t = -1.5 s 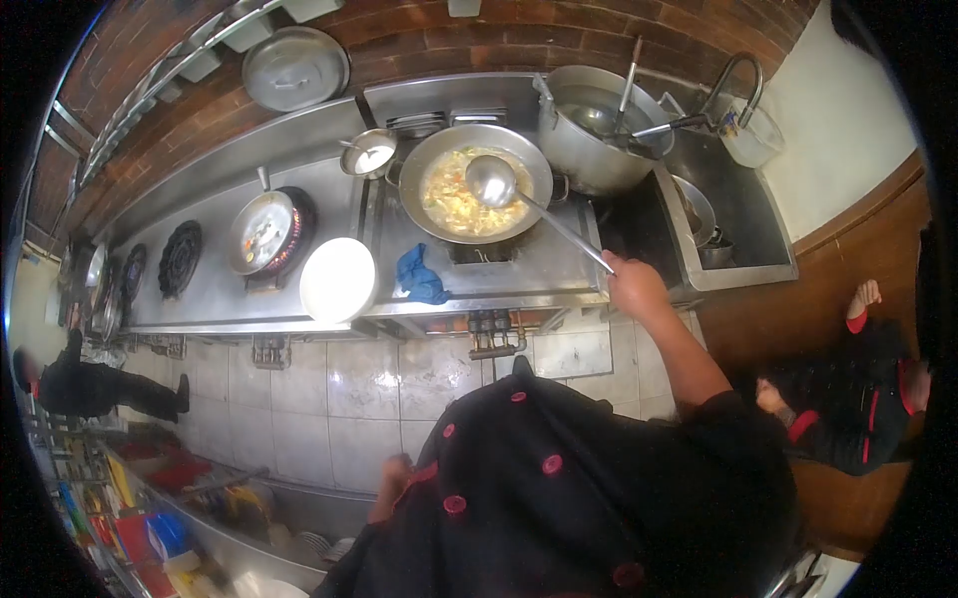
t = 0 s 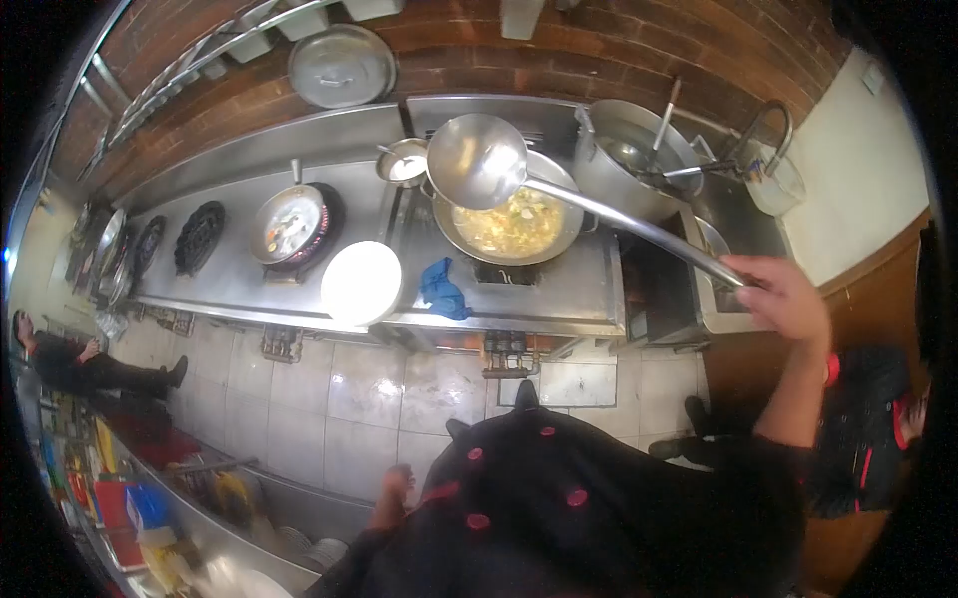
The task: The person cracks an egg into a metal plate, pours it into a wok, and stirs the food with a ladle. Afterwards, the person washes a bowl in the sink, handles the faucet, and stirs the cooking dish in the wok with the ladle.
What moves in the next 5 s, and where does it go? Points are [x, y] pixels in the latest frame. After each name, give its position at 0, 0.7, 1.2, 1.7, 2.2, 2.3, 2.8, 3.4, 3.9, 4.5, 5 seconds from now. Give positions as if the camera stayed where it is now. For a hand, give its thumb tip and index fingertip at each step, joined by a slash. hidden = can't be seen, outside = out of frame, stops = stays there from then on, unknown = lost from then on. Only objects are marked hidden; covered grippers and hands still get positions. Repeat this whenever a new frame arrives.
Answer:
long-handled steel ladle: [554, 190] [442, 350] [426, 344] [408, 330] [358, 313] [353, 309] [370, 317] [580, 200] [555, 256] [561, 204] [570, 201]
right hand: [745, 297]/[729, 263] [904, 339]/[903, 337] [898, 328]/[894, 315] [895, 315]/[892, 302] [900, 296]/[905, 296] [900, 295]/[907, 297] [889, 264]/[876, 240] [641, 288]/[639, 256] [585, 305]/[584, 302] [599, 302]/[603, 272] [601, 285]/[605, 262]

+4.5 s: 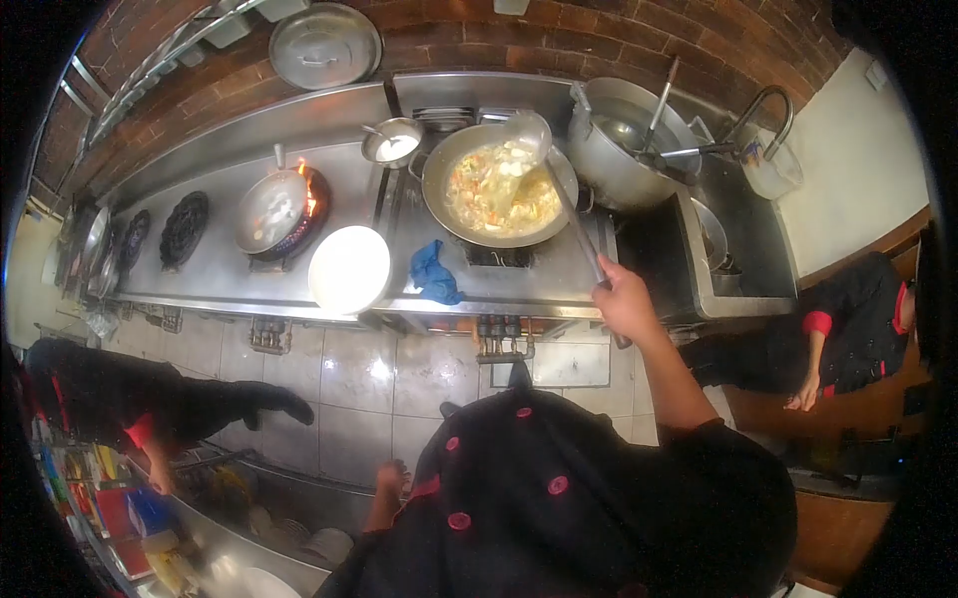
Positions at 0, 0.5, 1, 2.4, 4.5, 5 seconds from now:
long-handled steel ladle: [558, 185] [567, 181] [556, 243] [556, 200] hidden [524, 195]
right hand: [599, 287]/[602, 256] [599, 268]/[603, 244] [588, 282]/[581, 267] [629, 271]/[625, 252] unknown

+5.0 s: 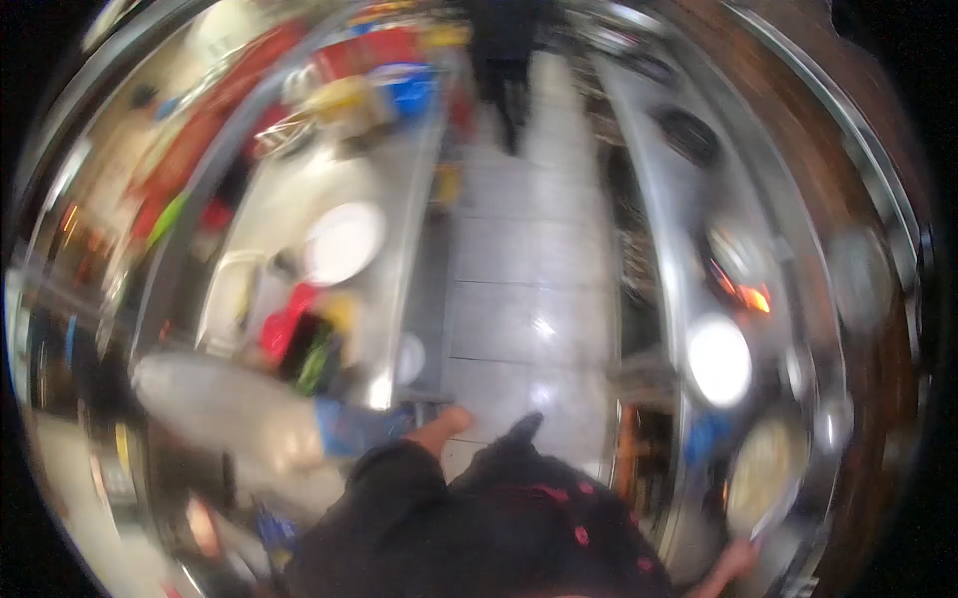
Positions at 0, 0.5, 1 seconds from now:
left hand: [470, 422]/[463, 422] [527, 403]/[526, 403] [523, 405]/[524, 404]
right hand: [751, 533]/[758, 528] [723, 591]/[735, 585] [712, 590]/[722, 583]

